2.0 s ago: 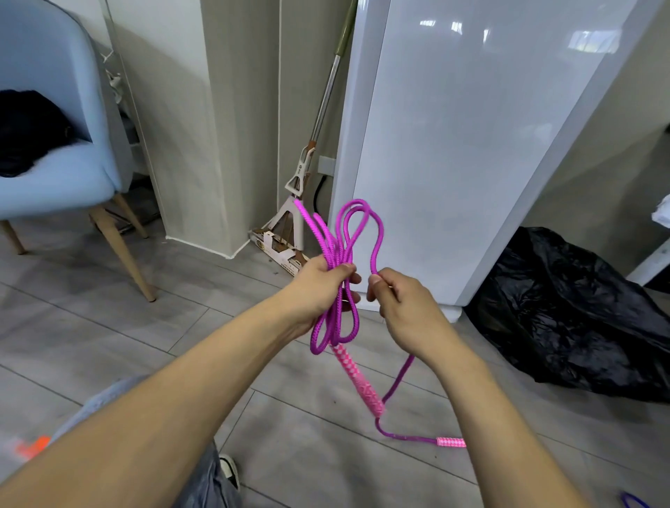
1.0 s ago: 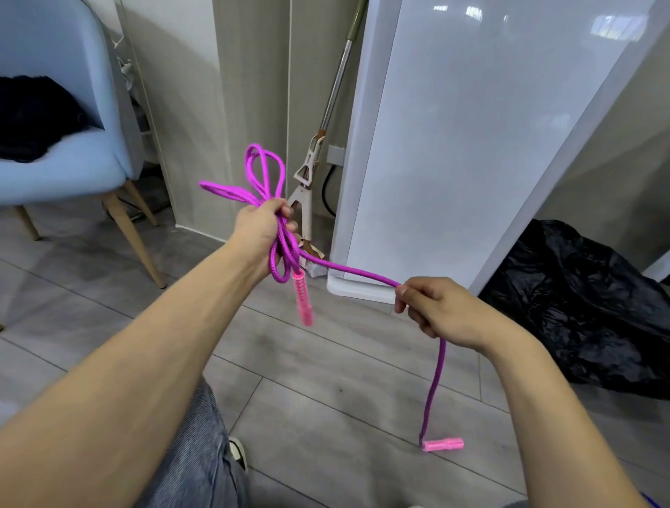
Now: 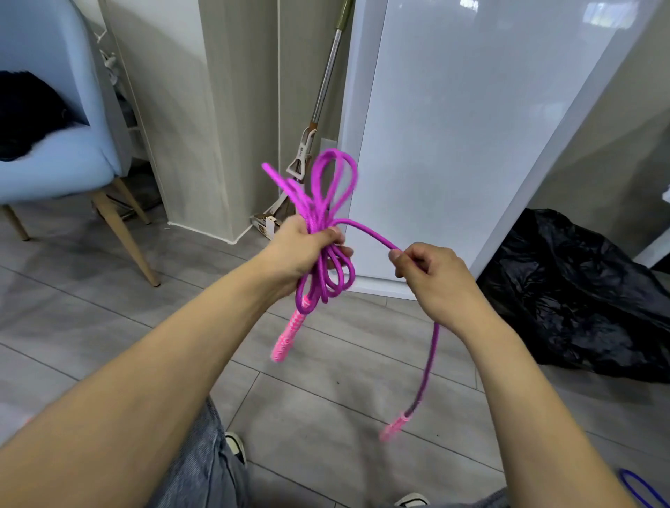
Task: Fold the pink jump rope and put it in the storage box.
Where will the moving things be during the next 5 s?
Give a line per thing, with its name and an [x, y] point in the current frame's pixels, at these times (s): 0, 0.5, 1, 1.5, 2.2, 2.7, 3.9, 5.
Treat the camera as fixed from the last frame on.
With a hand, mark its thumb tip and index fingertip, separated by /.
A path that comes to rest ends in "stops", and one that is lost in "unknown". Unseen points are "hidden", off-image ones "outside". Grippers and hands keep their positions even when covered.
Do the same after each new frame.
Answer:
pink jump rope: [319, 237] [316, 236] [351, 259] [308, 242] [344, 277] [397, 269] [391, 300] [347, 267]
left hand: [336, 233]/[339, 237] [332, 232]/[337, 236] [364, 252]/[370, 259] [314, 244]/[316, 253] [331, 283]/[331, 283] [388, 273]/[388, 278] [378, 300]/[393, 296] [346, 279]/[349, 288]
right hand: [392, 249]/[398, 278] [426, 235]/[418, 260] [361, 261]/[359, 285] [381, 276]/[387, 288] [393, 246]/[391, 244] [402, 279]/[403, 281] [408, 255]/[411, 259] [366, 282]/[355, 274]

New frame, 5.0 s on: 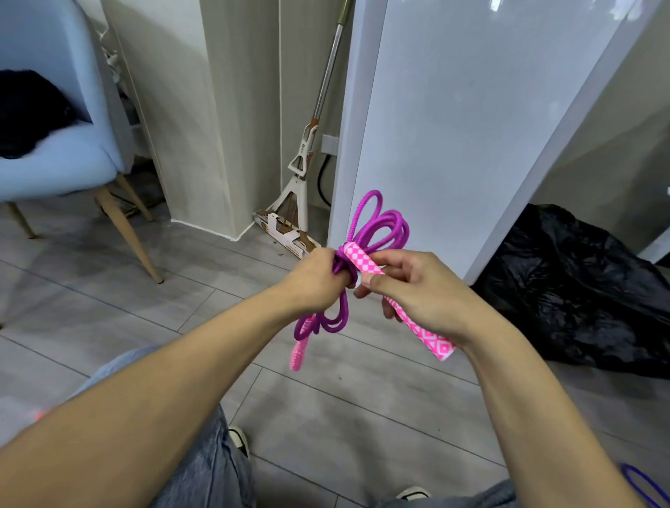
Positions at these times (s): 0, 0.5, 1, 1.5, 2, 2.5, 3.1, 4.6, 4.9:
pink jump rope: [348, 262] [353, 252] [366, 236] [352, 227] [321, 214] [301, 216] [304, 217] [325, 266] [318, 268]
left hand: [346, 274]/[350, 283] [364, 258]/[371, 262] [372, 251]/[383, 256] [354, 236]/[366, 242] [334, 223]/[342, 223] [317, 223]/[328, 225] [316, 215]/[320, 214] [348, 237]/[347, 255] [329, 235]/[336, 255]
right hand: [366, 276]/[355, 268] [385, 238]/[389, 236] [420, 224]/[414, 237] [394, 237]/[392, 242] [341, 264]/[334, 268] [305, 300]/[333, 273] [313, 292]/[328, 278] [417, 258]/[438, 275] [416, 294]/[432, 299]

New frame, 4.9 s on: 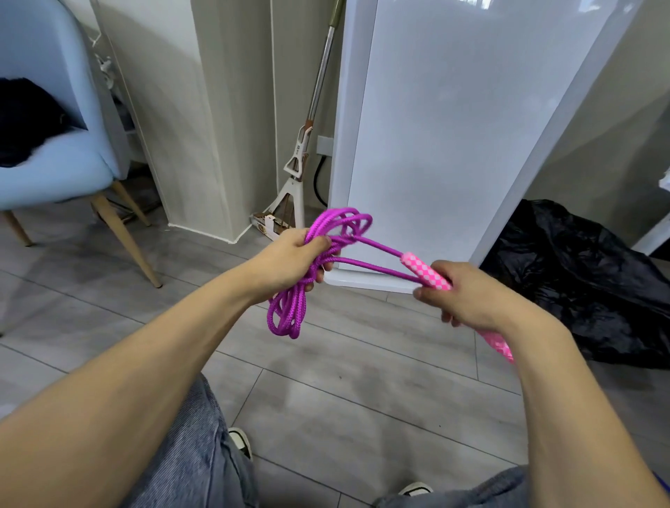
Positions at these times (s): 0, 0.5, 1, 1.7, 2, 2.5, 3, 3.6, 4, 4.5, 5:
pink jump rope: [314, 267] [343, 288] [364, 272] [355, 249] [329, 243] outside outside outside outside outside outside
left hand: [325, 234]/[332, 254] [357, 250]/[354, 251] [391, 312]/[378, 283] [344, 293]/[342, 252] [296, 265]/[313, 234] [53, 322]/[58, 270] outside outside outside/[48, 501] outside outside
right hand: [411, 290]/[428, 295] [384, 266]/[392, 260] [376, 252]/[378, 241] [376, 246]/[408, 218] [351, 282]/[358, 221] [145, 302]/[112, 249] outside outside/[1, 505] [59, 459]/[24, 427] [71, 450]/[32, 427] [49, 455]/[18, 425]

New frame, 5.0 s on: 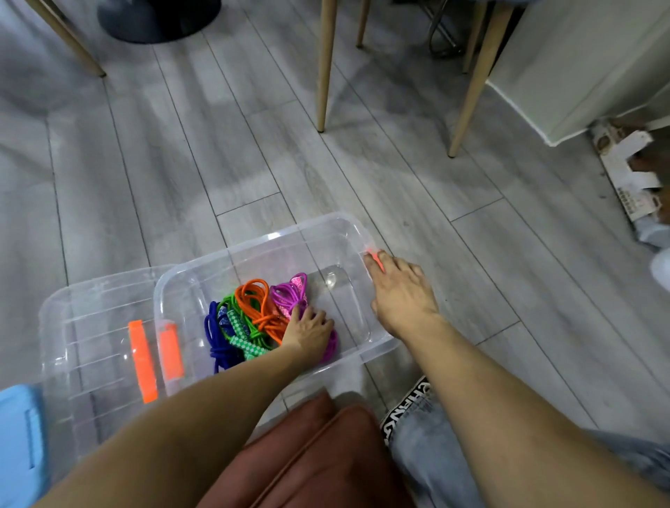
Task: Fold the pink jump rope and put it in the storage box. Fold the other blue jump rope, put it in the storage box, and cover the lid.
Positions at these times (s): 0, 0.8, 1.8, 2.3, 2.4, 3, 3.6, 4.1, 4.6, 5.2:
pink jump rope: [300, 306] [338, 391] hidden hidden hidden hidden hidden hidden hidden hidden
left hand: [326, 335]/[329, 317] [502, 225]/[512, 187] unknown
right hand: [380, 292]/[368, 248] [563, 228]/[569, 164] unknown

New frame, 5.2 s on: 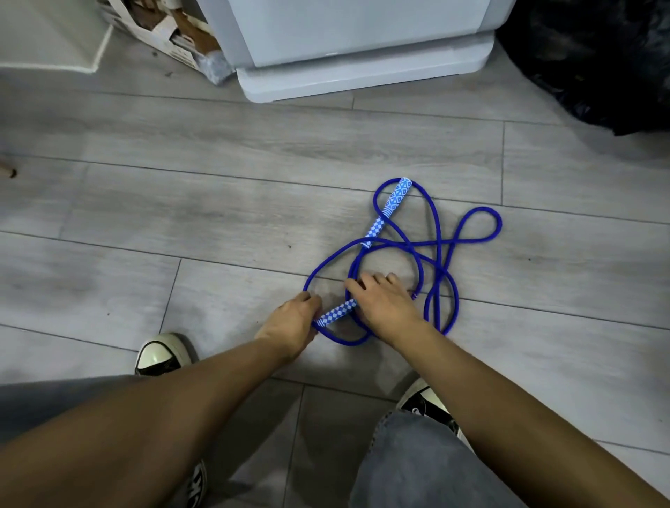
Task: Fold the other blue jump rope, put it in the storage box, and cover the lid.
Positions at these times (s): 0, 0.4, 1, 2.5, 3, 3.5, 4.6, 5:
blue jump rope with patterned handles: [396, 267] [396, 301] hidden hidden hidden hidden hidden hidden
left hand: [319, 327]/[317, 314] [319, 317]/[313, 304] [22, 11]/[63, 68] unknown
right hand: [365, 301]/[353, 278] [383, 255]/[382, 254] outside/[138, 31] unknown

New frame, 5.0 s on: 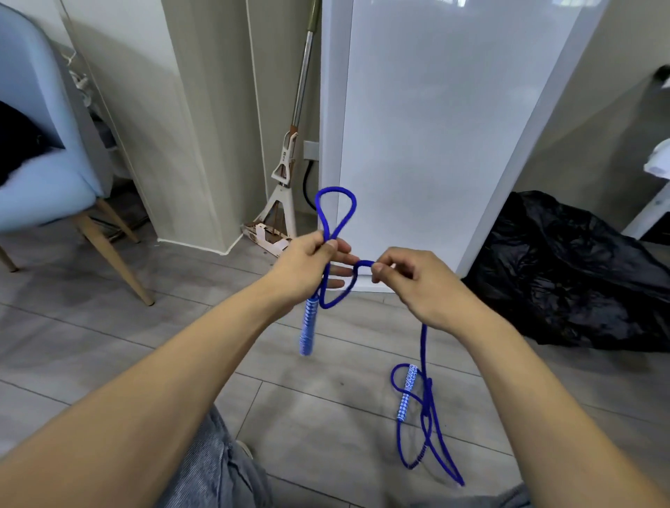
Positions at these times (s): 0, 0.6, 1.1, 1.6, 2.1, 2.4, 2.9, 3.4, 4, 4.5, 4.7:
blue jump rope with patterned handles: [356, 288] [361, 289] [324, 255] [323, 260] [350, 283] [348, 285] [302, 258] [291, 265] [350, 280] [309, 248] [285, 238]
left hand: [332, 243]/[347, 252] [361, 258]/[366, 276] [267, 205]/[284, 216] [316, 229]/[332, 240] [348, 250]/[361, 261] [347, 251]/[360, 261] [277, 225]/[288, 223] [281, 218]/[295, 224] [359, 254]/[364, 267] [306, 219]/[312, 230] [276, 211]/[286, 220]
right hand: [373, 265]/[374, 282] [378, 256]/[373, 275] [408, 264]/[413, 291] [409, 232]/[398, 254] [356, 258]/[357, 280] [353, 265]/[347, 276] [362, 305]/[360, 330] [400, 276]/[399, 298] [373, 253]/[369, 267] [381, 270]/[383, 295] [387, 294]/[396, 314]

